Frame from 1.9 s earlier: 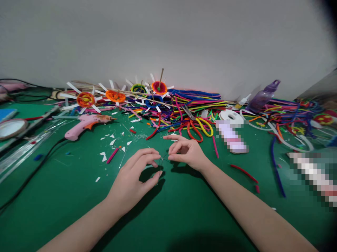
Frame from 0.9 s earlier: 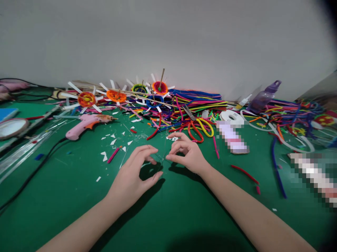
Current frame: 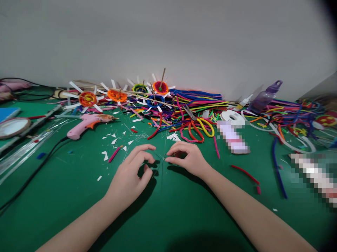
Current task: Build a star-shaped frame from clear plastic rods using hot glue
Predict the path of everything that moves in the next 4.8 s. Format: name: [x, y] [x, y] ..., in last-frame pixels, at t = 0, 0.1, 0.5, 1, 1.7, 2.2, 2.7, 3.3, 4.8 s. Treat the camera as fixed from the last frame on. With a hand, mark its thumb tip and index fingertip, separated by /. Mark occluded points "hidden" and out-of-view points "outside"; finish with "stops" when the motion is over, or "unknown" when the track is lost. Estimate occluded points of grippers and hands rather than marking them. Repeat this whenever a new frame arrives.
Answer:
left hand: [148, 165]/[153, 164] [148, 161]/[150, 160] [159, 158]/[158, 159] [161, 157]/[160, 161] [162, 157]/[161, 163] [161, 157]/[160, 163] [160, 158]/[160, 163] [160, 158]/[158, 163] [164, 162]/[165, 160]
right hand: [166, 162]/[167, 158] [167, 162]/[168, 157] [170, 161]/[167, 160] [168, 161]/[165, 161] [167, 161]/[164, 162] [167, 161]/[164, 162] [168, 161]/[164, 163] [168, 159]/[168, 158] [168, 152]/[168, 155]

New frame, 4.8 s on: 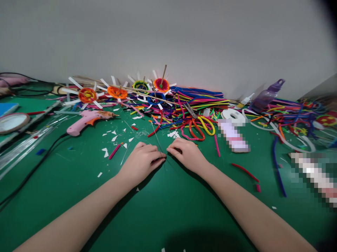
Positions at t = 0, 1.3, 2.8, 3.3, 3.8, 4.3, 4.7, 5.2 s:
right hand: [169, 149]/[168, 152] [168, 150]/[172, 159] [167, 155]/[168, 158] [166, 155]/[168, 157] [166, 155]/[169, 158] [167, 149]/[169, 154] stops

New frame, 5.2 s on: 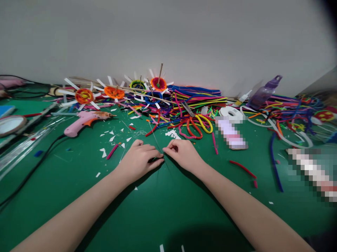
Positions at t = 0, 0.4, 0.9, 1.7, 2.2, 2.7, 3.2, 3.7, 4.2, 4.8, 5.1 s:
pink hot glue gun: [87, 119] [87, 119] [87, 119] [87, 119] [87, 119] [97, 122] [108, 127] [126, 139] [135, 142] [138, 144] [138, 144]
left hand: [163, 161]/[161, 159] [163, 159]/[161, 159] [160, 159]/[162, 158] [145, 158]/[143, 149] [74, 129]/[65, 131] unknown
right hand: [165, 149]/[167, 153] [164, 150]/[167, 154] [163, 147]/[167, 153] [199, 135]/[197, 150] [195, 133]/[192, 151] [193, 133]/[191, 150] stops

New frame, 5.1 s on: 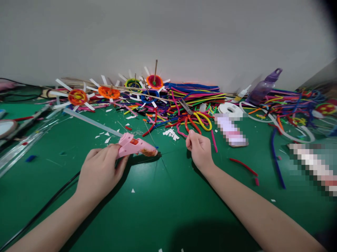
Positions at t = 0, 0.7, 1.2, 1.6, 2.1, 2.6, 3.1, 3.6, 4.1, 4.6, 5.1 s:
pink hot glue gun: [132, 146] [131, 145] [129, 145] [131, 145] [132, 145] [131, 147] [131, 145] [127, 143] [112, 137] [65, 126] [73, 124]
left hand: [127, 155]/[122, 153] [124, 155]/[120, 153] [124, 155]/[120, 153] [124, 156]/[121, 154] [126, 155]/[122, 154] [124, 157]/[121, 152] [125, 155]/[122, 152] [124, 155]/[117, 149] [116, 151]/[103, 141] [76, 139]/[50, 134] [81, 133]/[64, 139]
right hand: [190, 131]/[189, 148] [191, 131]/[189, 148] [191, 131]/[189, 148] [191, 131]/[189, 148] [191, 131]/[189, 148] [191, 131]/[189, 148] [191, 131]/[189, 148] [190, 131]/[188, 146] [186, 132]/[175, 147] [175, 140]/[171, 141] [174, 138]/[171, 137]

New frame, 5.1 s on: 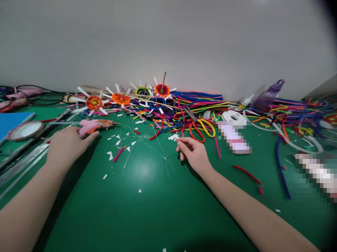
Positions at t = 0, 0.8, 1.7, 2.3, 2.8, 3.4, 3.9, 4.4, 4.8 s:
left hand: [98, 134]/[83, 139] [164, 163]/[164, 160] [157, 157]/[158, 159] [156, 157]/[155, 159] [157, 157]/[157, 158] stops
right hand: [179, 142]/[176, 142] [177, 141]/[174, 141] [173, 139]/[170, 137] [172, 138]/[170, 136] [172, 139]/[169, 136] [173, 139]/[171, 136] [173, 141]/[173, 136] stops

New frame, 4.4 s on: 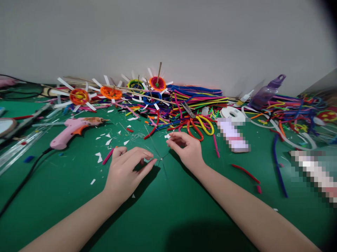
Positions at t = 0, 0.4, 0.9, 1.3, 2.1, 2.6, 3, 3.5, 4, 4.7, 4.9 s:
left hand: [153, 160]/[151, 160] [151, 160]/[150, 159] [150, 159]/[152, 157] [151, 159]/[153, 157] [150, 159]/[155, 156] [152, 160]/[156, 154] [152, 158]/[157, 154] [153, 158]/[158, 154] [152, 158]/[157, 155] [152, 158]/[158, 154] [153, 159]/[158, 151]

